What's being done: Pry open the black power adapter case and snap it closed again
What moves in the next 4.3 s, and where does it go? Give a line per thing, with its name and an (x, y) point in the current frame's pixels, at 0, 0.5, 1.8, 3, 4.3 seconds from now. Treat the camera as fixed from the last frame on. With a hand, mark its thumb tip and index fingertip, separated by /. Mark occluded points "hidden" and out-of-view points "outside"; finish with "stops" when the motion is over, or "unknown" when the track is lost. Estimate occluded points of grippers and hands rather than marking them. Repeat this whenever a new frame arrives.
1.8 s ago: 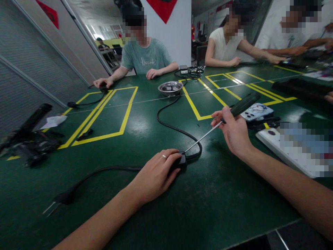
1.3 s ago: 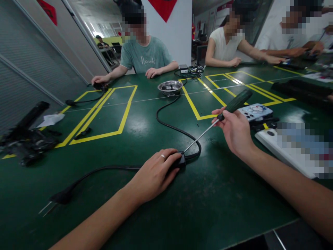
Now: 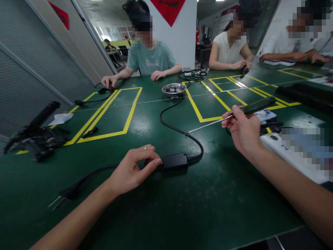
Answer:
green-handled screwdriver: (233, 116) (208, 137) (210, 136) (208, 140) (205, 132)
left hand: (159, 162)/(160, 167) (159, 157)/(162, 160) (164, 169)/(163, 164) (169, 175)/(169, 160) (169, 173)/(169, 161)
right hand: (234, 107)/(235, 109) (209, 130)/(210, 130) (211, 129)/(211, 128) (206, 137)/(208, 130) (211, 124)/(208, 128)

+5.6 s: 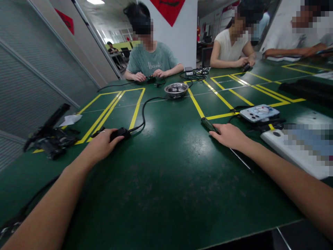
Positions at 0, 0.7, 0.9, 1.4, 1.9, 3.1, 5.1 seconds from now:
green-handled screwdriver: (221, 138) (227, 132) stops
black adapter top cover: (119, 133) (158, 141) (188, 162) (186, 140) (202, 120) (200, 124) (200, 124)
adapter circuit board with power cord: (119, 135) (119, 136) (119, 136) (119, 136) hidden (99, 129) (161, 149)
left hand: (123, 136)/(119, 130) (162, 148)/(160, 137) (184, 172)/(187, 156) (153, 146)/(151, 134) unknown
right hand: (211, 132)/(212, 130) (207, 130)/(208, 125) (190, 174)/(181, 151) (194, 138)/(190, 132) (206, 111)/(197, 112) (129, 158)/(136, 141) unknown

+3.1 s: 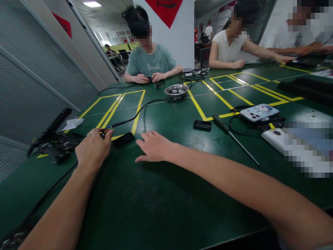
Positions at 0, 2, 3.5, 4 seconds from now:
black adapter bottom shell: (124, 140) (124, 140) (181, 167) (180, 169)
adapter circuit board with power cord: (103, 133) (167, 151) (181, 163) (179, 164)
left hand: (114, 132)/(102, 133) (171, 155)/(166, 148) (180, 173)/(181, 159) (163, 168)/(162, 169)

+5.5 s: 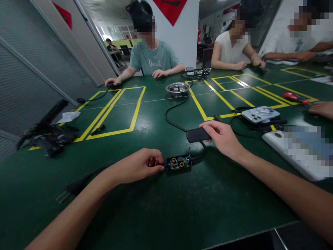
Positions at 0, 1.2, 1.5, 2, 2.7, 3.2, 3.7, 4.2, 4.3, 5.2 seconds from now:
green-handled screwdriver: (219, 120) (219, 120) (219, 120) (219, 120) (219, 120) (219, 120) (219, 120) (219, 120) (233, 134) (232, 124)
black adapter top cover: (199, 135) (179, 151) (183, 151) (173, 148) (176, 154) (177, 157) (183, 160) (185, 160) stops
black adapter bottom shell: (179, 169) (179, 169) (179, 169) (179, 169) (179, 169) (180, 166) (182, 169) (185, 167) stops
left hand: (165, 167)/(162, 169) (170, 163)/(168, 133) (176, 167)/(181, 143) (174, 156)/(173, 139) (178, 163)/(179, 147) (178, 165)/(180, 150) (181, 172)/(183, 153) (187, 172)/(189, 147) (187, 172)/(192, 151) (193, 174)/(191, 145)
right hand: (205, 126)/(200, 127) (189, 154)/(183, 141) (188, 148)/(186, 143) (195, 144)/(191, 143) (205, 129)/(202, 131) (190, 162)/(183, 147) (190, 168)/(186, 154) (216, 120)/(218, 119) (217, 121)/(222, 120) (223, 108)/(222, 115)

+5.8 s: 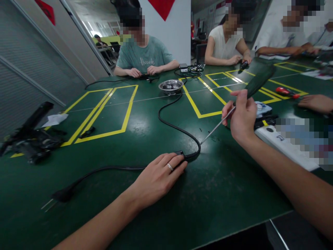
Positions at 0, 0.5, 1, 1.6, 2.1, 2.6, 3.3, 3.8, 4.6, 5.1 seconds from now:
green-handled screwdriver: (237, 106) (233, 109) (227, 113) (221, 119) stops
small black screw: (200, 130) (201, 130) (186, 145) (180, 151) hidden hidden hidden hidden hidden hidden
left hand: (177, 172)/(187, 162) (177, 170)/(186, 161) (176, 168)/(183, 157) (176, 168)/(183, 157) (177, 168)/(181, 152) (177, 169)/(183, 152) (178, 169)/(183, 152) (177, 168)/(183, 150) (177, 168)/(182, 156) (177, 168)/(182, 156)
right hand: (244, 89)/(231, 95) (227, 99)/(229, 102) (233, 97)/(224, 112) (224, 104)/(217, 119) (223, 105)/(216, 119) (224, 104)/(219, 118) (223, 105)/(218, 118) (224, 105)/(218, 118) (224, 107)/(216, 116) (223, 108)/(217, 112)

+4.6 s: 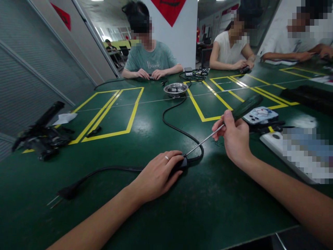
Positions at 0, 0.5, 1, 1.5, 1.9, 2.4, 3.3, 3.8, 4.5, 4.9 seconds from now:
green-handled screwdriver: (226, 123) (226, 123) (223, 122) (226, 119) (243, 109) (234, 115) (213, 130) (214, 130) (215, 130) (211, 133)
small black screw: hidden hidden hidden (212, 137) (212, 137) (188, 146) hidden hidden hidden hidden
left hand: (180, 172)/(185, 160) (179, 172)/(185, 160) (179, 172)/(185, 160) (179, 171)/(185, 159) (178, 174)/(182, 157) (172, 172)/(174, 156) (166, 155)/(172, 161) (168, 161)/(170, 165) (167, 159)/(171, 160) (167, 159)/(171, 161)
right hand: (229, 112)/(220, 120) (228, 113)/(221, 117) (235, 110)/(223, 111) (236, 107)/(232, 106) (251, 97)/(251, 92) (248, 103)/(240, 102) (221, 119)/(216, 123) (223, 119)/(218, 122) (224, 119)/(218, 122) (217, 126)/(215, 123)

